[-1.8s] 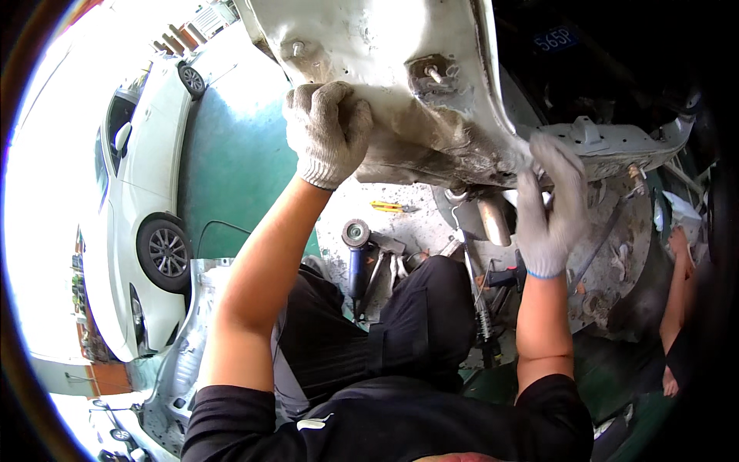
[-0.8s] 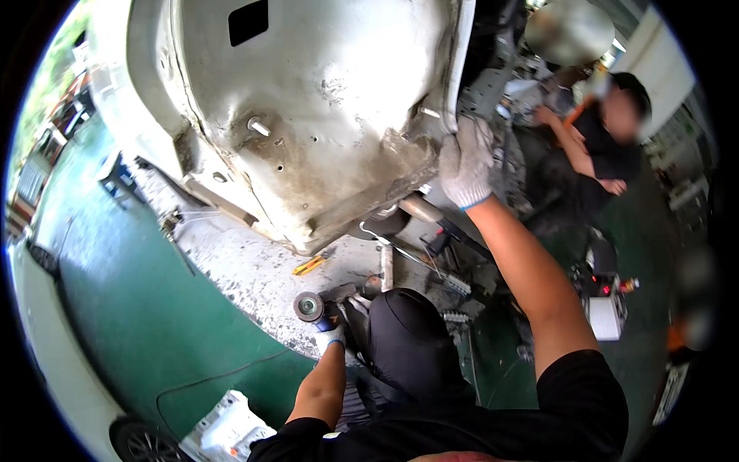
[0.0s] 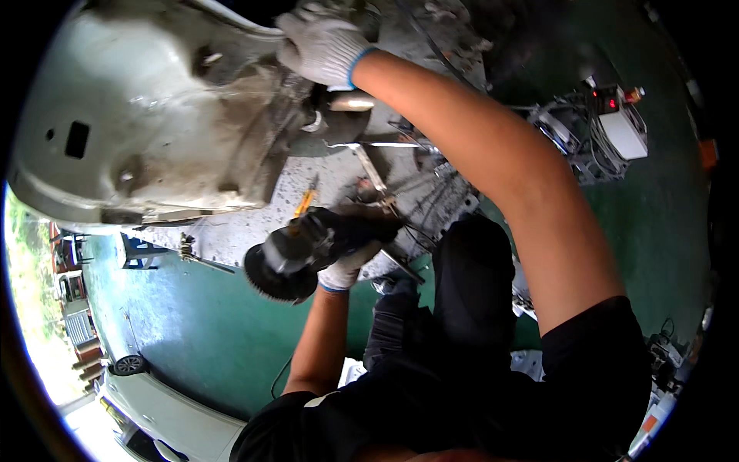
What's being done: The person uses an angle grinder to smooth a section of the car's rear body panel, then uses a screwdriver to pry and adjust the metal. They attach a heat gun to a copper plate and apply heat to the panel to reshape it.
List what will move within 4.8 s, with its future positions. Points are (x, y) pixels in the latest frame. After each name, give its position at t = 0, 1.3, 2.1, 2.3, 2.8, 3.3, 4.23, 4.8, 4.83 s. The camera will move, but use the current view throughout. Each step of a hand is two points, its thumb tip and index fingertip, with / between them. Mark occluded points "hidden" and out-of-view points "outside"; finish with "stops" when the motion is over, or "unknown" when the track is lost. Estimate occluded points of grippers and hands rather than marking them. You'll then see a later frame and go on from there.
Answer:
blue angle grinder: (318, 243) hidden (422, 163) (403, 171) (332, 173) (291, 130) (291, 100) (288, 104) (288, 105)
right hand: (285, 47)/(289, 29) (272, 81)/(270, 56) (539, 253)/(524, 163) (534, 276)/(501, 160) (434, 309)/(405, 180) (410, 234)/(353, 197) (397, 179)/(340, 192) (394, 191)/(335, 204) (392, 192)/(334, 204)

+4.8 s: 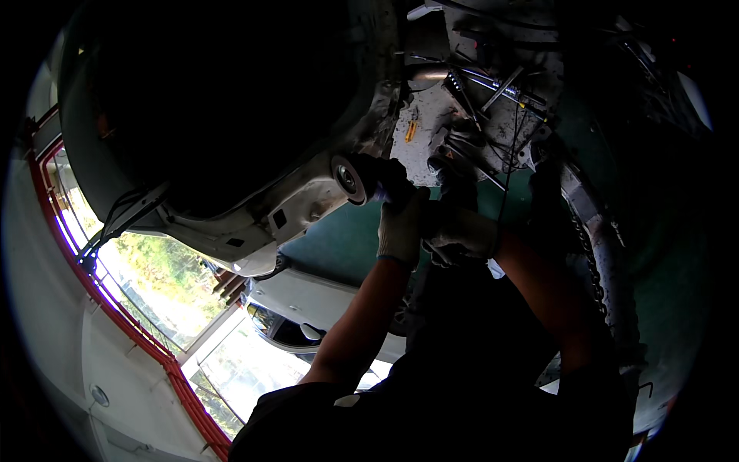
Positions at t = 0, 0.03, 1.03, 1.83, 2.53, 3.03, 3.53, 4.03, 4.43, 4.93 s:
right hand: (435, 238)/(420, 227) (435, 239)/(420, 227) (433, 245)/(418, 228) (429, 241)/(416, 222) (429, 243)/(417, 222) (431, 247)/(419, 225) (431, 254)/(422, 229) (433, 252)/(420, 224) (430, 249)/(417, 224) (427, 243)/(417, 220)

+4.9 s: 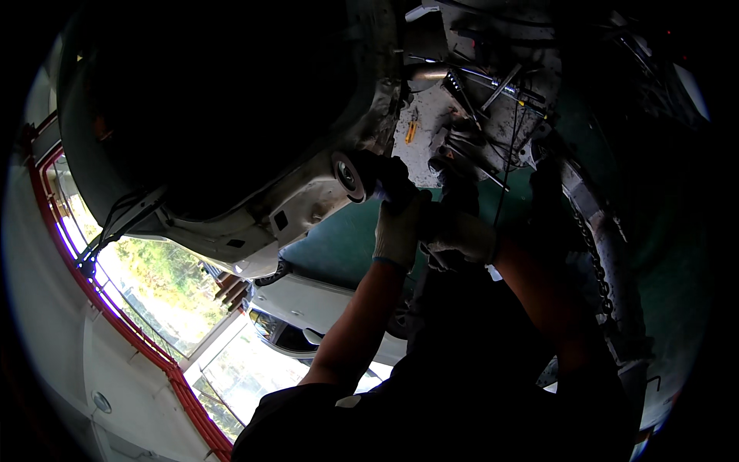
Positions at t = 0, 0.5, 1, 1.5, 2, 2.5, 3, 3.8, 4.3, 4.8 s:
blue angle grinder: (393, 187) (395, 181) (398, 181) (406, 197) (398, 188) (404, 201) (450, 196) (469, 164) (454, 156) (399, 168)
left hand: (421, 196)/(413, 195) (423, 188)/(414, 193) (421, 189)/(420, 196) (430, 204)/(427, 207) (420, 197)/(420, 199) (433, 217)/(427, 210) (460, 198)/(474, 202) (493, 177)/(487, 186) (466, 165)/(468, 172) (398, 159)/(394, 159)
right hand: (432, 242)/(420, 219) (433, 237)/(422, 234) (434, 235)/(422, 235) (441, 248)/(433, 241) (433, 243)/(425, 238) (441, 254)/(431, 239) (483, 265)/(470, 227) (491, 227)/(497, 193) (466, 198)/(472, 174) (508, 119)/(509, 107)

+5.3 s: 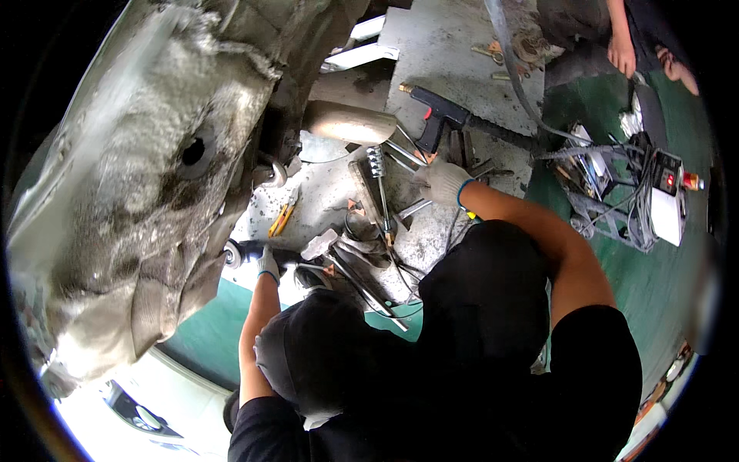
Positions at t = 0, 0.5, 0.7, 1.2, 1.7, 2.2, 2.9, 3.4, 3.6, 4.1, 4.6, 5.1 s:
blue angle grinder: (260, 253) (251, 287) stops
long screwdriver with yellow-green handle: (436, 187) hidden hidden hidden (480, 52) outside hidden hidden (185, 5) outside outside outside
left hand: (273, 242)/(276, 248) (257, 289)/(260, 291) (190, 324)/(195, 318) (107, 367)/(82, 355) (420, 269)/(272, 164) unknown
right hand: (424, 187)/(424, 180) (461, 229)/(462, 224) (471, 228)/(472, 223) (501, 230)/(502, 224) (562, 180)/(551, 159) (614, 35)/outside unknown

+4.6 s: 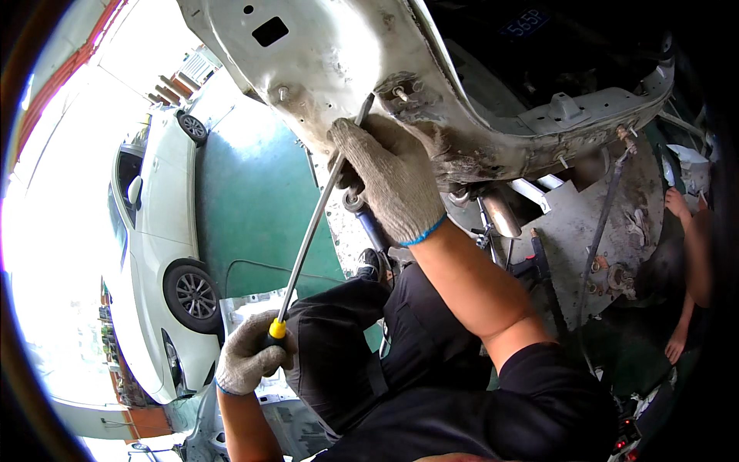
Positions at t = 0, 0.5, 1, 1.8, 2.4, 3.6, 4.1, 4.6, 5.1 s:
long screwdriver with yellow-green handle: (313, 226) (309, 223) (304, 230) (313, 229) (307, 223) (308, 236) (332, 230) (334, 220) (314, 219)
left hand: (282, 359)/(281, 316) (253, 344)/(264, 309) (255, 359)/(262, 320) (260, 341)/(270, 310) (250, 334)/(260, 303) (256, 350)/(268, 322) (290, 339)/(293, 310) (288, 320)/(293, 295) (260, 327)/(254, 297)
right hand: (342, 128)/(340, 152) (354, 106)/(361, 138) (350, 117)/(352, 136) (366, 109)/(361, 119) (373, 100)/(363, 129) (358, 106)/(362, 143) (371, 101)/(363, 133) (377, 96)/(370, 131) (374, 92)/(367, 127)

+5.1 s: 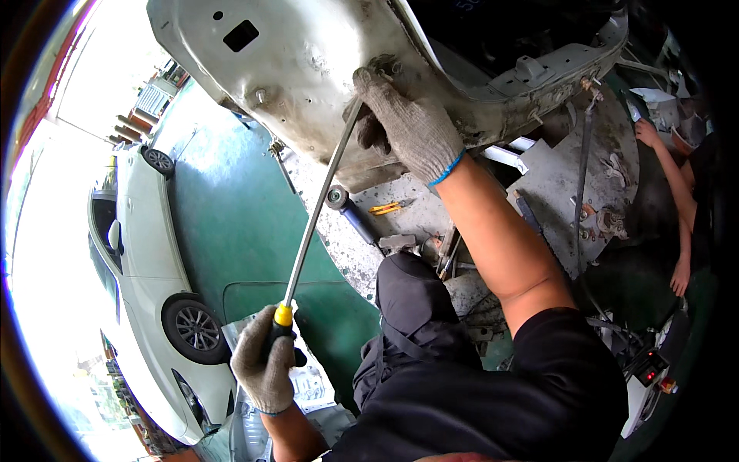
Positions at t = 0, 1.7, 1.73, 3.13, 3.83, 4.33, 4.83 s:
long screwdriver with yellow-green handle: (315, 216) (311, 209) (308, 210) (303, 211) (307, 210) (312, 234) (333, 219)
left hand: (281, 341)/(267, 311) (271, 334)/(257, 306) (270, 333)/(255, 305) (271, 333)/(252, 309) (276, 331)/(259, 305) (285, 344)/(290, 322) (297, 327)/(312, 310)
right hand: (354, 80)/(351, 116) (357, 74)/(350, 114) (356, 76)/(351, 113) (352, 82)/(350, 110) (359, 74)/(354, 115) (343, 101)/(340, 124) (354, 92)/(347, 122)

